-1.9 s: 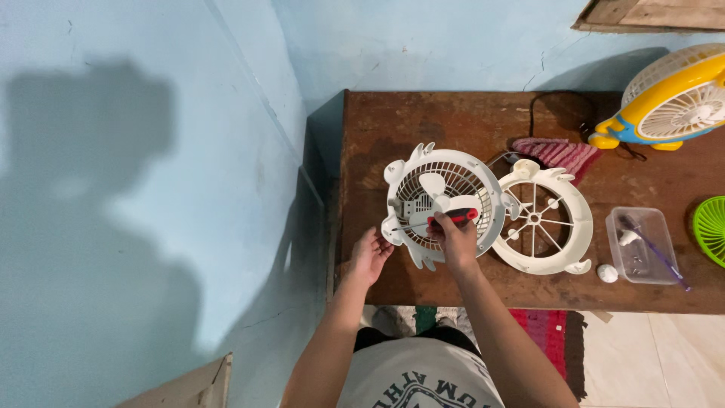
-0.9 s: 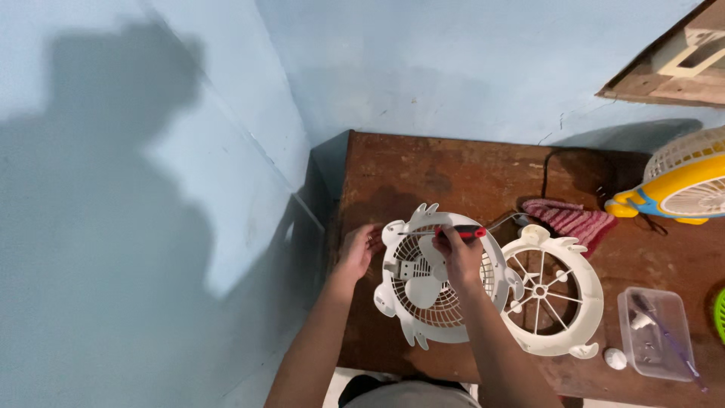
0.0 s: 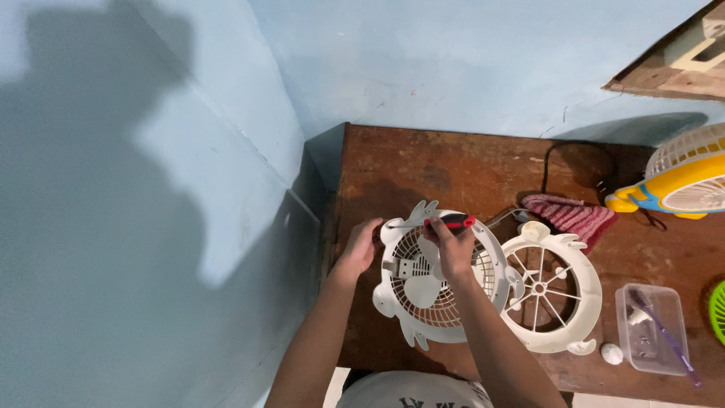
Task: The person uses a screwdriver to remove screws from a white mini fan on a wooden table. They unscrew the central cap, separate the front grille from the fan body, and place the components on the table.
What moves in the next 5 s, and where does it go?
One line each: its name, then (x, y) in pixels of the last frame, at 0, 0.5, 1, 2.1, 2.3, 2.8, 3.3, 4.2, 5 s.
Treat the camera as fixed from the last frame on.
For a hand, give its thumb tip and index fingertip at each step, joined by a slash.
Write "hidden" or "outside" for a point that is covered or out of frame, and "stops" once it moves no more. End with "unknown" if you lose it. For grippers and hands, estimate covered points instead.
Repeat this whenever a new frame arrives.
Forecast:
red and black screwdriver: (439, 222) (444, 224) (436, 225) (433, 226) (443, 227) (478, 259) (507, 307) (438, 204) (421, 182)
white fan body with blades: (441, 275) (439, 280) (437, 279) (435, 282) (435, 282) (445, 278) (459, 280) (446, 298) (446, 298)
left hand: (378, 220)/(385, 221) (378, 221)/(388, 226) (381, 222)/(392, 226) (382, 224)/(392, 227) (377, 223)/(389, 226) (383, 240)/(382, 248) (387, 278)/(392, 287) (359, 227)/(357, 222) (361, 225)/(364, 217)
right hand: (436, 218)/(436, 221) (439, 217)/(437, 220) (430, 219)/(429, 224) (427, 221)/(426, 228) (439, 221)/(438, 226) (478, 254)/(478, 254) (529, 308)/(523, 305) (461, 208)/(458, 208) (441, 183)/(436, 184)

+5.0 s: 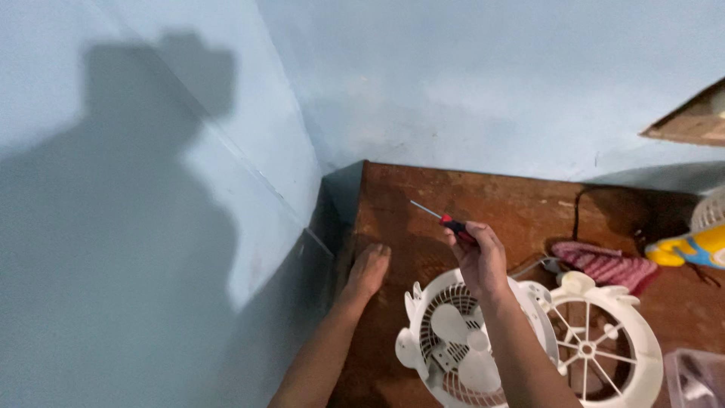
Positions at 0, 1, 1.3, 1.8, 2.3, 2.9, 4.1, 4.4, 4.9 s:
red and black screwdriver: (451, 223) outside outside outside outside (588, 373) (549, 301) (545, 286) (553, 306)
left hand: (383, 258)/(386, 250) (600, 358)/(604, 369) (662, 398)/(679, 407) outside outside (613, 359)/(618, 362) (569, 286)/(580, 283) (560, 271)/(570, 269) (567, 291)/(577, 289)
right hand: (473, 225)/(467, 226) outside outside outside outside (624, 405)/(626, 391) (586, 314)/(584, 305) (569, 304)/(569, 298) (570, 299)/(574, 283)

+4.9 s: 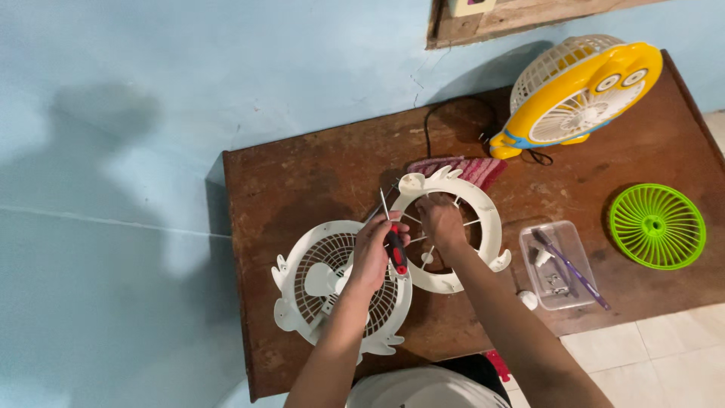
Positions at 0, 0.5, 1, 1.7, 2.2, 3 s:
red and black screwdriver: (393, 237) (484, 291) (552, 305) (564, 293) (550, 282) (550, 282)
purple brush: (571, 269) (571, 269) (571, 269) (571, 269) (572, 262) (429, 308)
left hand: (387, 222)/(398, 215) (487, 275)/(492, 275) (557, 294)/(559, 290) (566, 291)/(561, 280) (528, 312)/(527, 302) (401, 345)/(400, 330)
right hand: (418, 220)/(417, 203) (528, 276)/(529, 270) (582, 318)/(573, 304) (595, 301)/(590, 288) (602, 293)/(596, 273) (450, 329)/(448, 316)

